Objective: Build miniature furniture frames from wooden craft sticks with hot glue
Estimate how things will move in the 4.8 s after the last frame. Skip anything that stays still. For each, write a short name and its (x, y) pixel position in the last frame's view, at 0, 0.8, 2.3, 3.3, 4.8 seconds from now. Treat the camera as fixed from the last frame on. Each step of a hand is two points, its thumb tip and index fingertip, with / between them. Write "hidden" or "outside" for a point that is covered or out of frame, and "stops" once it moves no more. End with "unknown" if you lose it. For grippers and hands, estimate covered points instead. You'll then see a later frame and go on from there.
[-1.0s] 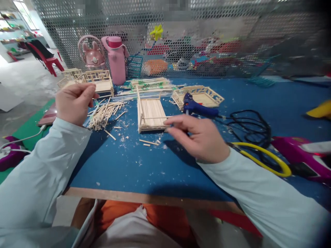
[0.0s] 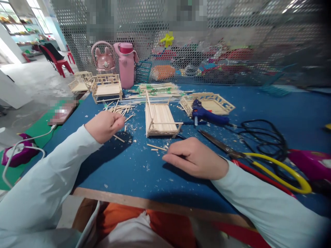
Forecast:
left hand: (125, 122)/(115, 132) (158, 165)/(149, 166) (149, 152)/(147, 153) (150, 136)/(146, 131) (163, 149)/(163, 150)
right hand: (163, 155)/(171, 165) (158, 160)/(151, 157) (166, 144)/(175, 155) (170, 138)/(169, 141) (163, 152)/(158, 155)

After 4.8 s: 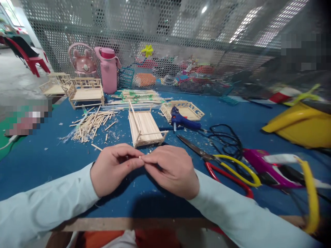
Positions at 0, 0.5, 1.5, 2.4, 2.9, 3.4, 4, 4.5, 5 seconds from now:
blue hot glue gun: (183, 121) (181, 118) (189, 136) (183, 138) (183, 138) (183, 139) (206, 133) (196, 111) (186, 120)
short wooden stick: (140, 158) (132, 148) (136, 154) (136, 155) (136, 155) (136, 156) (136, 155) (138, 158) (142, 154)
left hand: (144, 159)/(144, 159) (133, 146)/(134, 151) (138, 155)/(137, 157) (138, 155)/(138, 158) (138, 156)/(138, 158) (139, 156)/(138, 158) (138, 155)/(139, 158) (140, 158)/(142, 160) (143, 149)/(146, 156)
right hand: (144, 161)/(139, 165) (185, 125)/(178, 118) (190, 145)/(184, 145) (183, 146)/(176, 141) (185, 147)/(175, 143) (185, 147)/(178, 144) (202, 143)/(194, 134) (195, 116)/(196, 108) (159, 148)/(159, 147)

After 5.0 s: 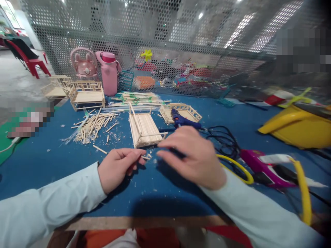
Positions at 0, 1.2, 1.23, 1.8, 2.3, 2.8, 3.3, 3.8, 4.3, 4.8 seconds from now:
wooden stick bench frame with plain rails: (145, 128) (146, 130) (147, 129) (145, 132) stops
short wooden stick: (143, 156) hidden hidden (166, 139) (162, 144) (159, 145) (157, 146) (157, 147) (154, 148) hidden
left hand: (144, 150)/(146, 157) (136, 137)/(141, 138) (136, 138)/(141, 138) (138, 145)/(144, 141) (142, 150)/(147, 146) (141, 151)/(149, 147) (141, 152)/(148, 148) (141, 152)/(147, 148) (142, 151)/(145, 146) (138, 151)/(143, 146)
right hand: (160, 150)/(160, 149) (172, 156)/(171, 160) (172, 154)/(171, 159) (167, 138)/(165, 140) (166, 143)/(162, 145) (158, 145)/(156, 143) (156, 146)/(155, 146) (160, 147)/(156, 149) (161, 150)/(151, 152) (167, 143)/(159, 144)

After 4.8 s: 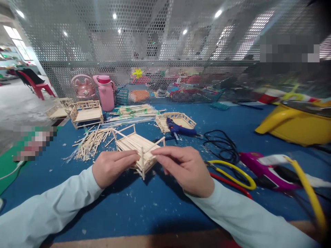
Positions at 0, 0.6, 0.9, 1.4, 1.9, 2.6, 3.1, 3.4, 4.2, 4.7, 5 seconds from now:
wooden stick bench frame with plain rails: (139, 147) (139, 144) (140, 146) (140, 147) (141, 147) (143, 141) (138, 139) stops
left hand: (134, 164)/(138, 158) (118, 150)/(125, 135) (126, 156)/(119, 131) (130, 161)/(123, 131) (130, 163)/(123, 133) (129, 157)/(129, 149) (133, 157)/(133, 152) stops
right hand: (158, 154)/(151, 155) (151, 156)/(154, 156) (150, 160)/(153, 163) (150, 163)/(152, 167) (150, 164)/(152, 167) (155, 155)/(150, 142) (138, 152)/(137, 152) (137, 151)/(137, 153) (144, 151)/(137, 146) (140, 154)/(141, 154) (140, 153)/(140, 155)

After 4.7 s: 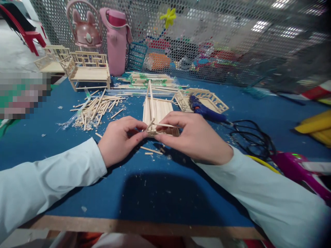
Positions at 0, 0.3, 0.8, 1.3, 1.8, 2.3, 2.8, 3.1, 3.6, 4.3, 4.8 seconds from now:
left hand: (147, 133)/(148, 130) (147, 133)/(147, 130) (147, 133)/(147, 130) (146, 138)/(144, 127) (152, 137)/(149, 130) (152, 132)/(153, 131) (145, 135)/(145, 130) (148, 131)/(147, 129) (147, 139)/(148, 127) (158, 133)/(153, 133) (162, 132)/(155, 132)
right hand: (158, 133)/(158, 133) (157, 132)/(157, 135) (158, 131)/(155, 134) (173, 135)/(162, 130) (157, 131)/(158, 136) (157, 130)/(155, 133) (163, 133)/(156, 131) (173, 130)/(162, 125) (194, 121)/(192, 113) (164, 133)/(161, 119) (163, 131)/(157, 112)

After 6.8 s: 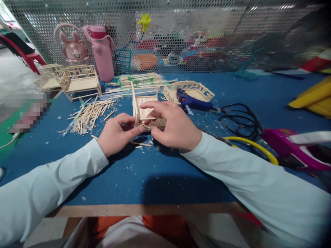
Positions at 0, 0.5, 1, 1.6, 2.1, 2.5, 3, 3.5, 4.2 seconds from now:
left hand: (144, 127)/(143, 124) (143, 126)/(145, 125) (143, 125)/(144, 125) (143, 126)/(144, 126) (143, 126)/(142, 129) (143, 126)/(143, 129) (142, 126)/(142, 128) (143, 127)/(144, 128) (114, 111)/(114, 117)
right hand: (154, 127)/(140, 109) (149, 124)/(140, 109) (150, 125)/(141, 110) (149, 124)/(139, 111) (155, 124)/(143, 106) (146, 121)/(145, 124) (148, 124)/(143, 126) (147, 124)/(143, 127) (179, 100)/(178, 101)

